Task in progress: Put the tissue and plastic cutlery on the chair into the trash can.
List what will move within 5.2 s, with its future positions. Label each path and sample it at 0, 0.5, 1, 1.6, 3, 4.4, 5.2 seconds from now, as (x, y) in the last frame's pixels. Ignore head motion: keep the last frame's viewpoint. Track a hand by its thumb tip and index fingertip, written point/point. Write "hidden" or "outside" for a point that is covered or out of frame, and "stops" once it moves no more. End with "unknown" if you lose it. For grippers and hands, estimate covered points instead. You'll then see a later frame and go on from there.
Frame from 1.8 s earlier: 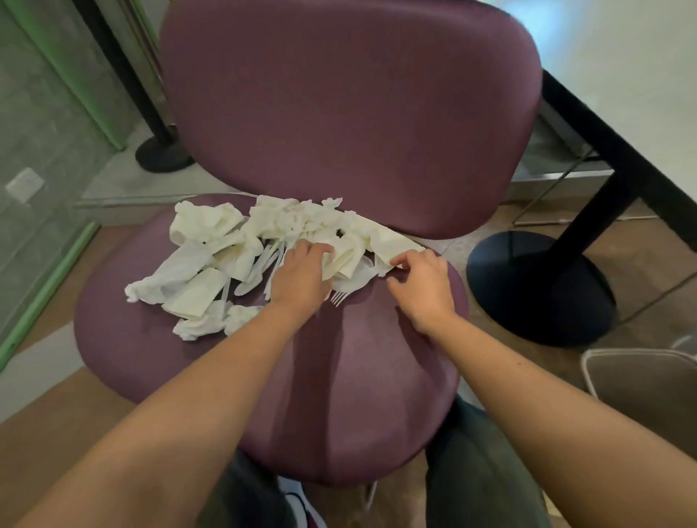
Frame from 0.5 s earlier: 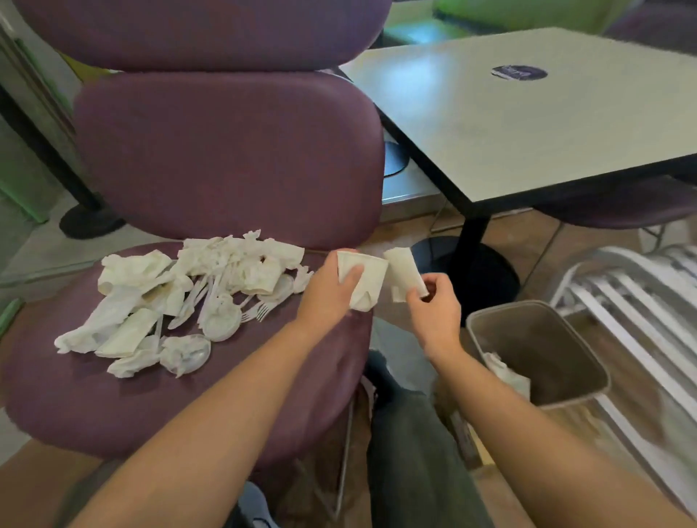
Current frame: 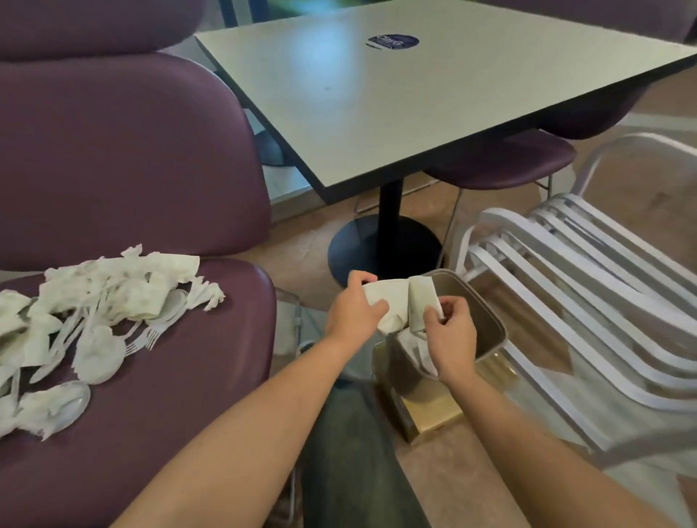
folded paper napkin: (389, 303) (421, 351) hidden hidden hidden hidden hidden
narrow folded paper napkin: (423, 300) (439, 343) (437, 345) (437, 345) (437, 345) hidden hidden
white plastic fork: (138, 342) (138, 342) (138, 342) hidden (227, 301) hidden hidden
small crumpled tissue: (205, 294) (205, 294) (205, 294) (205, 294) (264, 292) hidden hidden
left hand: (384, 302)/(373, 279) (428, 311)/(406, 286) (333, 279)/(331, 274) (173, 318)/(170, 307) (229, 317)/(229, 314) (364, 296)/(367, 289) (93, 357)/(106, 347)
right hand: (433, 306)/(437, 300) (439, 326)/(443, 315) (361, 302)/(359, 291) (230, 312)/(227, 303) (273, 303)/(270, 299) (388, 306)/(385, 299) (145, 347)/(137, 344)

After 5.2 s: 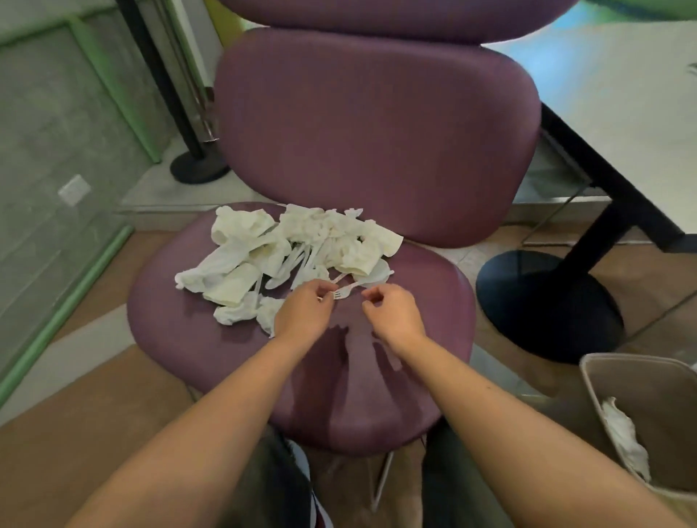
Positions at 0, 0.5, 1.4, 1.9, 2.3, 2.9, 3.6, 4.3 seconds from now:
crumpled white tissue wad: (268, 314) (268, 314) (268, 314) (272, 317) (281, 247) (279, 261) (298, 254) (313, 250)
left hand: (329, 292)/(338, 288) (305, 280)/(309, 266) (287, 252)/(287, 248) (258, 257)/(276, 256) (286, 247)/(289, 256) (276, 257)/(285, 241) (303, 232)/(323, 245) (309, 233)/(321, 227)
right hand: (369, 303)/(360, 296) (323, 278)/(328, 266) (287, 266)/(282, 266) (287, 301)/(288, 302) (298, 244)/(289, 237) (287, 257)/(284, 247) (303, 251)/(306, 248) (340, 225)/(356, 222)

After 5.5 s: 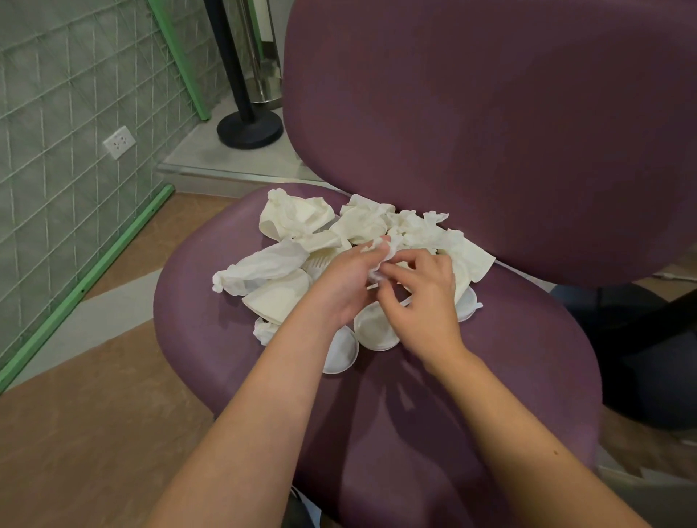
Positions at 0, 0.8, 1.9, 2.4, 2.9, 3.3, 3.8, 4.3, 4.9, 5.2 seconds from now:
crumpled white tissue wad: (380, 259) (380, 281) (416, 265) (426, 275) (599, 335) outside hidden hidden hidden hidden
left hand: (389, 243)/(398, 241) (390, 254)/(393, 261) (416, 238)/(409, 252) (413, 247)/(438, 252) (592, 324)/(580, 317) outside outside outside (479, 388)/(494, 385) (360, 376)/(360, 352)
right hand: (384, 278)/(369, 270) (434, 276)/(433, 277) (443, 249)/(446, 236) (411, 297)/(432, 254) (616, 336)/(657, 312) outside outside outside (574, 428)/(551, 408) (454, 391)/(444, 379)

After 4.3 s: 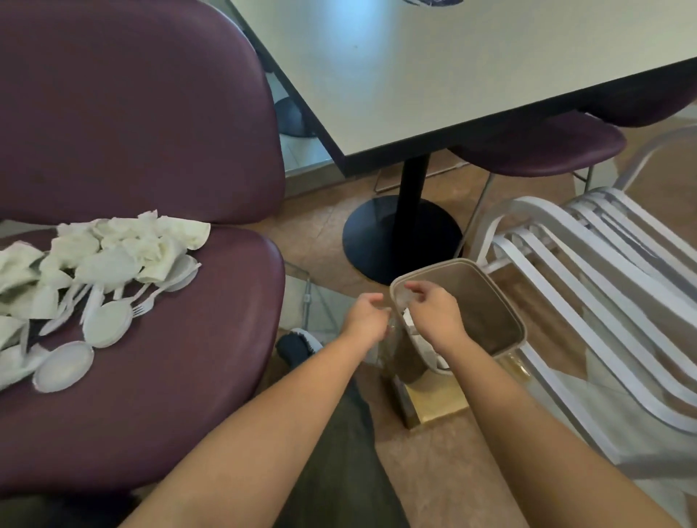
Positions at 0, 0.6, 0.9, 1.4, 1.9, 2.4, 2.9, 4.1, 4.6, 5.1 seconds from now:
translucent round plastic lid: (63, 366) (63, 366) (63, 366) (77, 360) (74, 363) (120, 340) (344, 291) hidden hidden hidden
white round plastic lid: (108, 323) (108, 323) (108, 323) (103, 325) (125, 333) (189, 312) (379, 294) hidden hidden hidden
left hand: (388, 309)/(383, 297) (163, 325)/(165, 317) (74, 372)/(79, 354) (74, 362)/(47, 343) (81, 364)/(51, 337) (114, 328)/(93, 319) (338, 293)/(346, 264) (245, 279)/(251, 272) (137, 330)/(115, 314) (129, 337)/(99, 321)
right hand: (414, 299)/(405, 282) (221, 313)/(207, 309) (144, 337)/(139, 334) (86, 334)/(106, 289) (118, 338)/(128, 307) (196, 304)/(193, 288) (392, 293)/(401, 276) (281, 290)/(274, 284) (187, 293)/(185, 289) (155, 301)/(147, 293)

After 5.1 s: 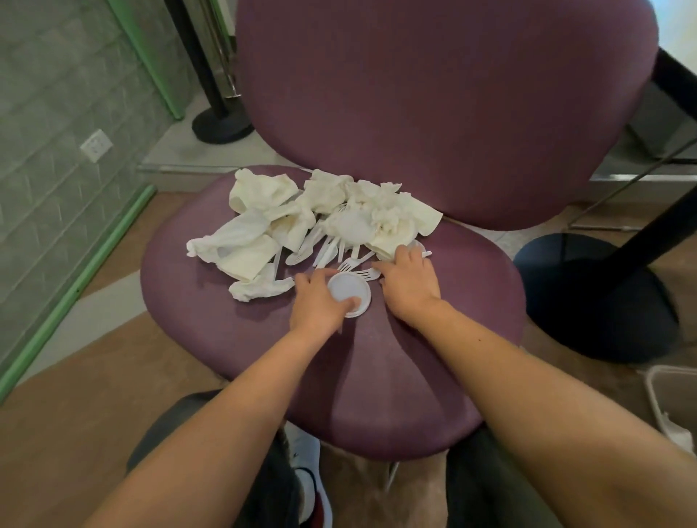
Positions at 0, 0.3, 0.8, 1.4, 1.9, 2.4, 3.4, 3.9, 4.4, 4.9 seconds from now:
round plastic cup lid: (350, 294) (346, 297) (474, 315) outside hidden hidden hidden hidden hidden hidden
white plastic fork: (376, 272) (389, 289) (521, 293) outside hidden hidden hidden hidden hidden hidden
bunch of torn tissue scraps: (389, 221) (389, 221) (389, 221) (389, 221) (389, 221) (389, 221) (383, 219) (378, 207) (345, 210) (334, 205)
left hand: (357, 299)/(335, 272) (336, 290)/(331, 272) (461, 308)/(450, 285) outside outside (574, 300)/(572, 294) (366, 222)/(372, 215) (367, 185)/(376, 198) (355, 200)/(352, 205) (341, 195)/(343, 196)
right hand: (385, 275)/(376, 262) (405, 284)/(396, 276) (511, 306)/(518, 302) outside outside (610, 338)/(599, 325) (394, 217)/(388, 200) (381, 203)/(388, 199) (353, 213)/(345, 217) (379, 205)/(366, 184)

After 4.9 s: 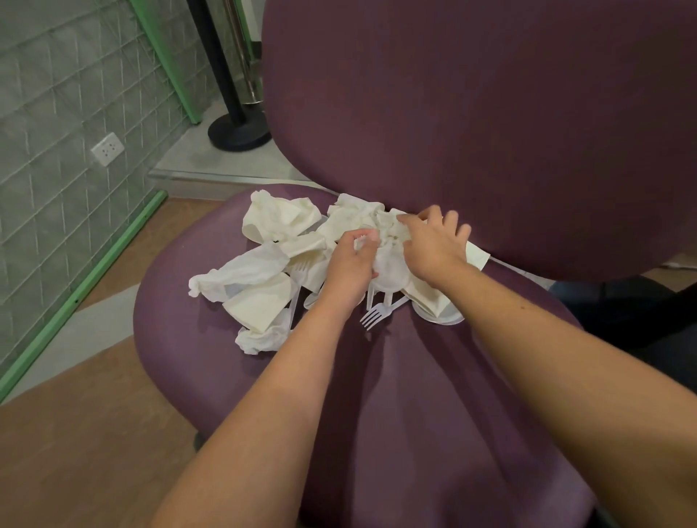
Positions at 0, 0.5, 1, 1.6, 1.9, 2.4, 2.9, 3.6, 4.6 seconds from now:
bunch of torn tissue scraps: (365, 242) (383, 247) (375, 240) (384, 251) (386, 251) (367, 244) (390, 246) (392, 246) (375, 251)
left hand: (376, 233)/(377, 232) (375, 236)/(384, 225) (396, 231)/(396, 223) (410, 235)/(403, 235) (395, 242)/(396, 246) (373, 233)/(376, 239) (381, 224)/(397, 227) (377, 207)/(401, 220) (375, 223)/(369, 229)
right hand: (416, 242)/(401, 216) (403, 233)/(405, 232) (392, 267)/(385, 251) (405, 254)/(391, 238) (402, 249)/(406, 248) (411, 240)/(406, 233) (405, 230)/(401, 231) (380, 252)/(382, 239) (440, 239)/(431, 225)

